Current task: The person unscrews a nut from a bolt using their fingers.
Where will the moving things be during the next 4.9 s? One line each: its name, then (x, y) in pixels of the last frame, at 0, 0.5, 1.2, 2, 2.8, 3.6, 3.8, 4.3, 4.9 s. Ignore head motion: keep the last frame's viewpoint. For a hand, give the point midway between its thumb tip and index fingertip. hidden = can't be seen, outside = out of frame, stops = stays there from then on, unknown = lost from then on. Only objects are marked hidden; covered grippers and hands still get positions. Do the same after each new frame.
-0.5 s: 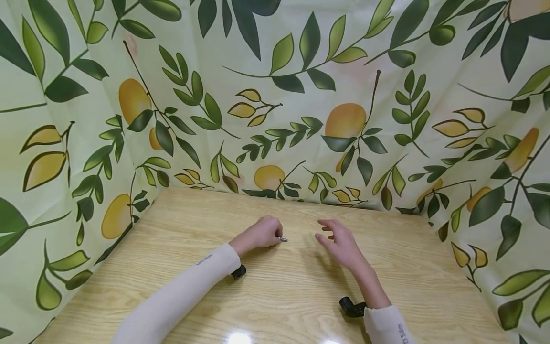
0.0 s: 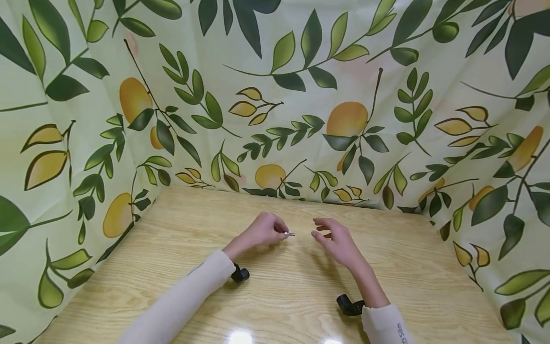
right hand: (315, 227) (306, 227) (296, 239) stops

